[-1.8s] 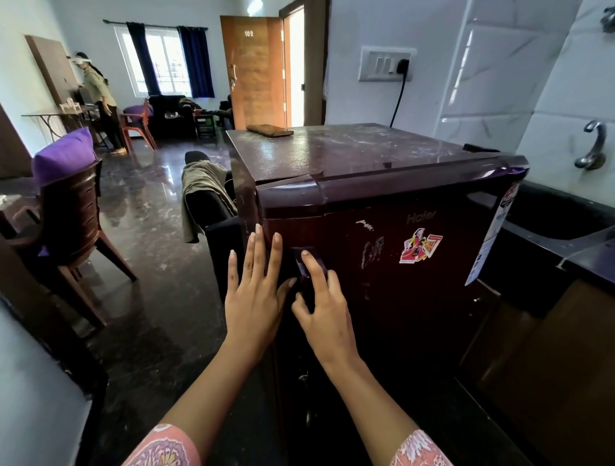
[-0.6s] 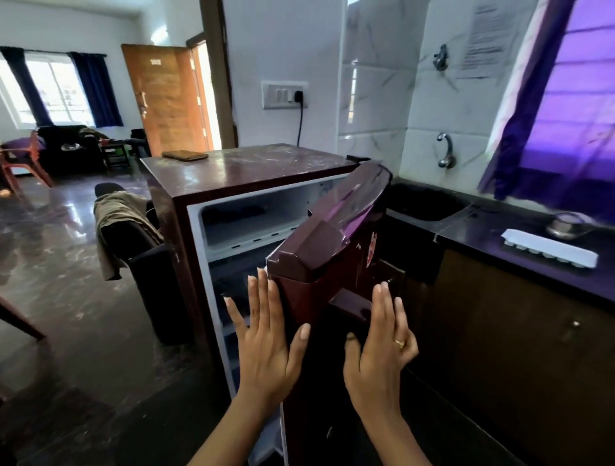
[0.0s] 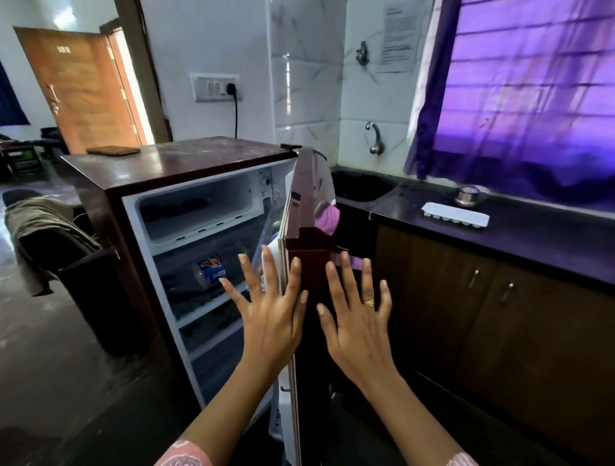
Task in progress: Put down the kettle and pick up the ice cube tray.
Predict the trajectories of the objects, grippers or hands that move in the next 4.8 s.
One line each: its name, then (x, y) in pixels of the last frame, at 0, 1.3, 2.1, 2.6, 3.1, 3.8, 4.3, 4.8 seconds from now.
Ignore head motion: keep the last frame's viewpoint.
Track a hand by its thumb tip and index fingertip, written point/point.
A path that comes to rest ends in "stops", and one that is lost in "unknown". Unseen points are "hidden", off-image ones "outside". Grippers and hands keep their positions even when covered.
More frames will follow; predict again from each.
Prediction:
maroon refrigerator door: (307, 288) (410, 274) (463, 268) (463, 268) (463, 268) hidden hidden hidden
left hand: (303, 285)/(290, 248) (413, 285)/(392, 247) (452, 279)/(431, 243) (523, 290)/(519, 255) (545, 262)/(533, 236) (530, 201)/(515, 192) (506, 174)/(496, 167) (474, 185)/(466, 177)
right hand: (320, 305)/(334, 259) (461, 280)/(474, 252) (492, 269)/(494, 244) (554, 279)/(560, 264) (599, 256)/(599, 264) (576, 193)/(586, 185) (541, 177)/(542, 185) (516, 180)/(518, 190)

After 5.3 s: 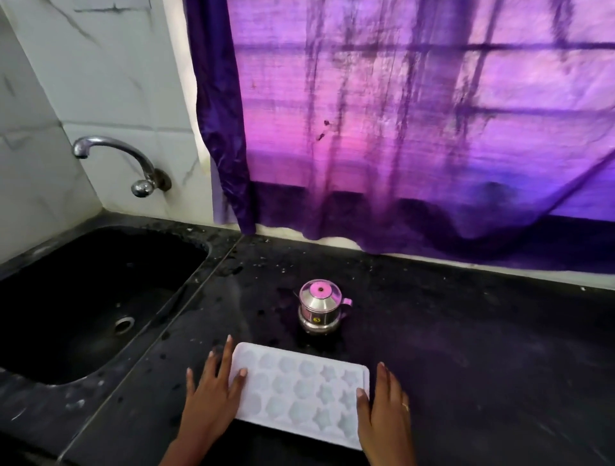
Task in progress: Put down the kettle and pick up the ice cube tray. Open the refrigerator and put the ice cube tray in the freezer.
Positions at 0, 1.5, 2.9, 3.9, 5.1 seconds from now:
white ice cube tray: (299, 394) (327, 396) outside hidden hidden
left hand: (242, 368)/(215, 335) (261, 375)/(246, 353) outside unknown
right hand: (357, 392)/(370, 392) (393, 387)/(393, 356) outside unknown

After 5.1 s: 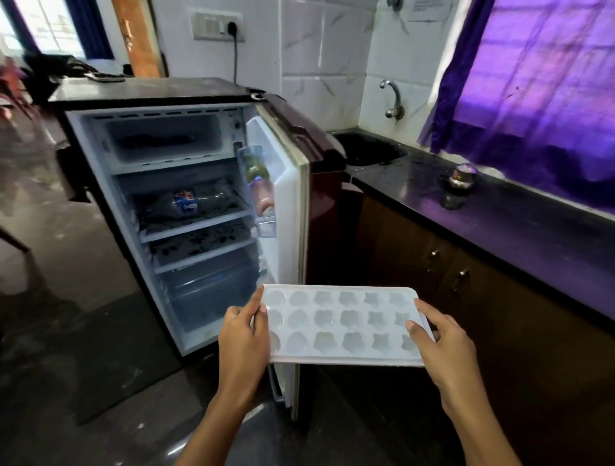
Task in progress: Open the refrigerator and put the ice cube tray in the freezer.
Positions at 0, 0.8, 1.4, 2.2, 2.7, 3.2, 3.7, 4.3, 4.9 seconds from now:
white ice cube tray: (341, 325) (199, 284) (163, 220) (174, 173) (176, 164) (174, 152) (172, 147) (173, 150) (169, 147)
left hand: (259, 301)/(259, 276) (105, 279)/(107, 257) (87, 215)/(86, 201) (122, 164)/(120, 156) (130, 159)/(129, 152) (128, 147)/(127, 141) (129, 145)/(137, 155) (131, 149)/(139, 157) (147, 143)/(132, 133)
right hand: (410, 320)/(415, 295) (266, 267)/(263, 249) (217, 206)/(217, 193) (217, 165)/(217, 160) (213, 155)/(213, 152) (209, 143)/(208, 139) (206, 138)/(206, 139) (202, 140)/(204, 143) (179, 140)/(189, 129)

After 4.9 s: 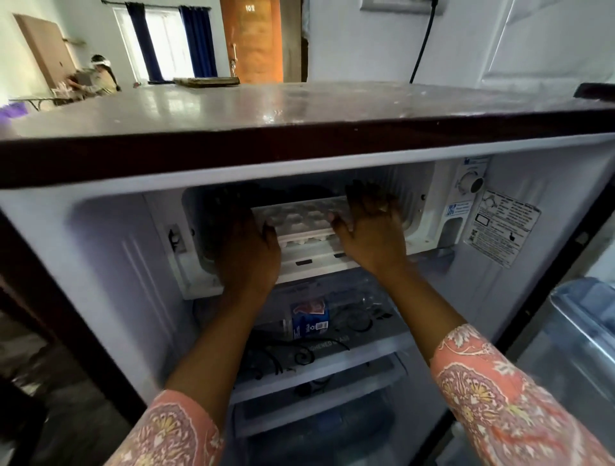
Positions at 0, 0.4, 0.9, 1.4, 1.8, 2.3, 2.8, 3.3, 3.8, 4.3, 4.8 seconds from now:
left hand: (266, 219)/(236, 195) (279, 256)/(252, 213) (330, 358)/(283, 276) unknown
right hand: (333, 215)/(350, 184) (332, 250)/(361, 203) (405, 361)/(437, 273) unknown

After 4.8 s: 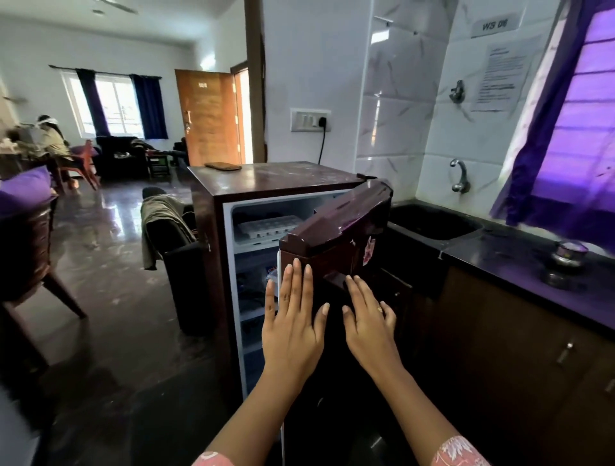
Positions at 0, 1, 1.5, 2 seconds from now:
maroon refrigerator door: (336, 298) (312, 263) (311, 257) (311, 257)
left hand: (323, 304)/(302, 270) (247, 259)/(228, 239) (239, 251)/(222, 235) (247, 259)/(236, 232)
right hand: (345, 304)/(347, 274) (268, 269)/(264, 249) (255, 264)/(256, 243) (259, 265)/(261, 245)

